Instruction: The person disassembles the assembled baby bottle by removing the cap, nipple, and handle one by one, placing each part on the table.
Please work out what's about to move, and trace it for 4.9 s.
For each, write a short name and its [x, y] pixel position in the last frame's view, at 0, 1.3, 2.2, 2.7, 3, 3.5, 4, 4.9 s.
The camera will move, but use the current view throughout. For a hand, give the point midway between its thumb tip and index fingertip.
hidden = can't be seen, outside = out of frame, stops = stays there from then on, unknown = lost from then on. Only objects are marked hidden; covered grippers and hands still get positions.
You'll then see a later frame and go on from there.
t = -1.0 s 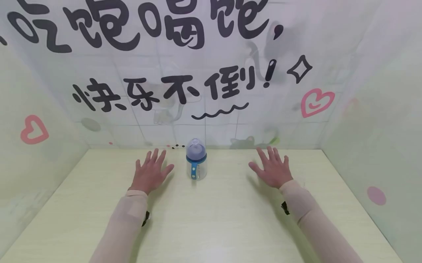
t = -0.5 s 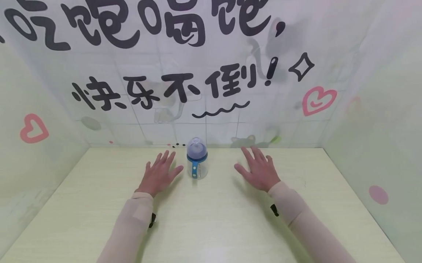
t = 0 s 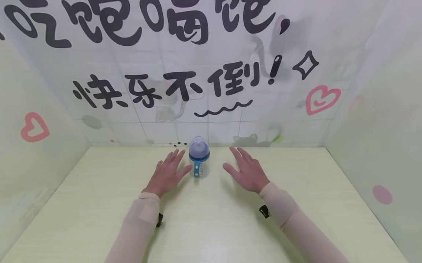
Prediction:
clear baby bottle with blue handles: [200, 165] [200, 165] [208, 173] [211, 176] [213, 178] [214, 175] [214, 173] [214, 170]
translucent dome cap: [198, 146] [200, 146] [208, 149] [212, 147] [216, 147] [220, 147] [222, 148] [226, 150]
nipple with dark blue screw ring: [199, 151] [199, 151] [209, 154] [212, 154] [215, 153] [218, 154] [220, 154] [223, 156]
left hand: [182, 158] [190, 158] [200, 164] [204, 166] [205, 166] [208, 165] [211, 164] [212, 167]
right hand: [222, 155] [200, 150] [207, 149] [210, 147] [213, 147] [217, 148] [220, 147] [221, 148]

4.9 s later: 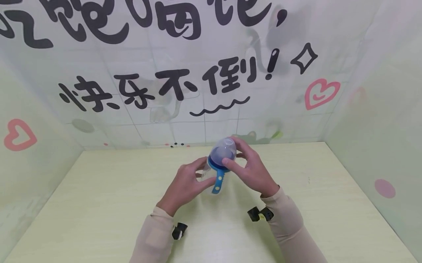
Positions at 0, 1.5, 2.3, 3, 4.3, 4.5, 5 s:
translucent dome cap: [224, 150] [223, 151] [224, 150] [226, 148] [242, 138] stops
right hand: [218, 149] [218, 149] [218, 149] [220, 147] [237, 137] stops

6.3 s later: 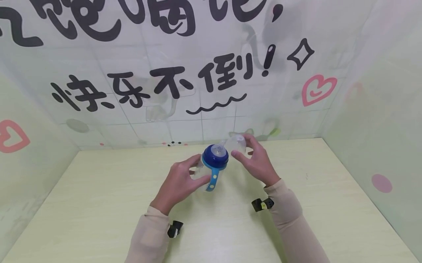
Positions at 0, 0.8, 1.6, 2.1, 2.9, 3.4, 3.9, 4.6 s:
translucent dome cap: [235, 145] [235, 153] [235, 160] [234, 161] [235, 164] [234, 166] stops
right hand: [230, 144] [227, 152] [226, 159] [227, 161] [226, 164] stops

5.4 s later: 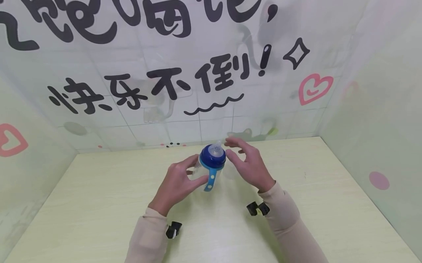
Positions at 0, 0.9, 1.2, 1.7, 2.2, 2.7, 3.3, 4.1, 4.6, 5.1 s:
left hand: [202, 166] [203, 167] [203, 167] [203, 167] [203, 167] [205, 167] [206, 168] [208, 168] stops
right hand: [220, 146] [210, 152] [209, 153] [209, 155] [208, 155] [209, 154] [208, 155] [210, 153] stops

